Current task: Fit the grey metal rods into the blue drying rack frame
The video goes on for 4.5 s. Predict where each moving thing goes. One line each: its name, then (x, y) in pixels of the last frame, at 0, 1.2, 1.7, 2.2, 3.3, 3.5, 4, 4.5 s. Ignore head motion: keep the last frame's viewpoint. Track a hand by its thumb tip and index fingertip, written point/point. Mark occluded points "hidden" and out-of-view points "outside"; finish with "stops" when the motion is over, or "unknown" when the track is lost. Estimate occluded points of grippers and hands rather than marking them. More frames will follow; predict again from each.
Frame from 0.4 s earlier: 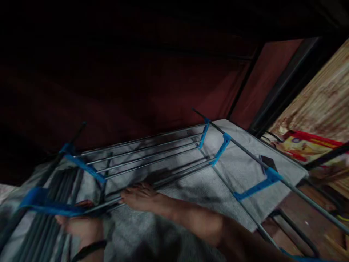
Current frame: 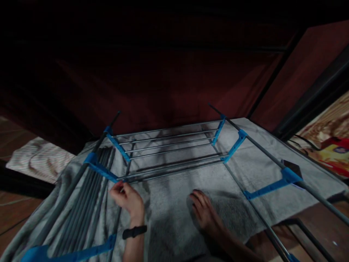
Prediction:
grey metal rod: hidden hidden hidden (138, 144) (182, 188) (186, 188) (190, 186) (190, 186)
right hand: (193, 206)/(186, 197) (196, 206)/(190, 198) (193, 204)/(188, 197) (195, 204)/(188, 198) (231, 179)/(235, 182) (231, 177)/(235, 179) (231, 175)/(233, 176) (230, 177)/(232, 178)

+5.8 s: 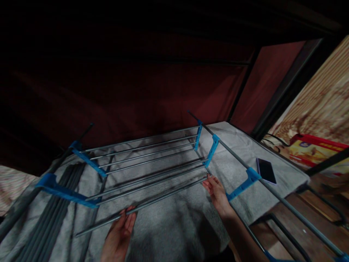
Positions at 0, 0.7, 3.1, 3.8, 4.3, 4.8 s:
grey metal rod: (154, 201) (151, 208) (158, 208) (156, 207) (164, 208) (166, 212)
left hand: (127, 215)/(124, 212) (134, 216)/(132, 220) (137, 212)/(136, 220) (138, 211)/(132, 221) (136, 217)/(130, 224) (125, 225)/(120, 228)
right hand: (207, 176)/(211, 179) (200, 195)/(202, 193) unknown

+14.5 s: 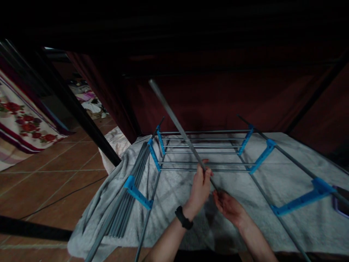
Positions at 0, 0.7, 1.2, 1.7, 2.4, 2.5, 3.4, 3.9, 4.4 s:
grey metal rod: (194, 151) (217, 169) (208, 188) (212, 190) (202, 185) (202, 186) (205, 188) (206, 191) (204, 194)
left hand: (209, 168)/(208, 163) (203, 176)/(211, 169) (191, 193)/(200, 188) (165, 192)/(170, 189) unknown
right hand: (219, 193)/(220, 191) (238, 184)/(239, 180) (247, 190)/(249, 188) (252, 193)/(255, 192) (252, 188)/(257, 190) (255, 188)/(260, 191) (257, 189)/(263, 191) (258, 192)/(263, 194) (258, 198)/(263, 198)

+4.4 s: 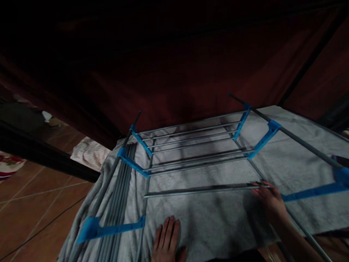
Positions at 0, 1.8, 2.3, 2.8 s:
grey metal rod: (203, 191) (205, 202) (205, 198) (200, 187)
left hand: (177, 242)/(177, 224) (158, 185)/(156, 186) (182, 184)/(179, 186) (200, 183)/(196, 181)

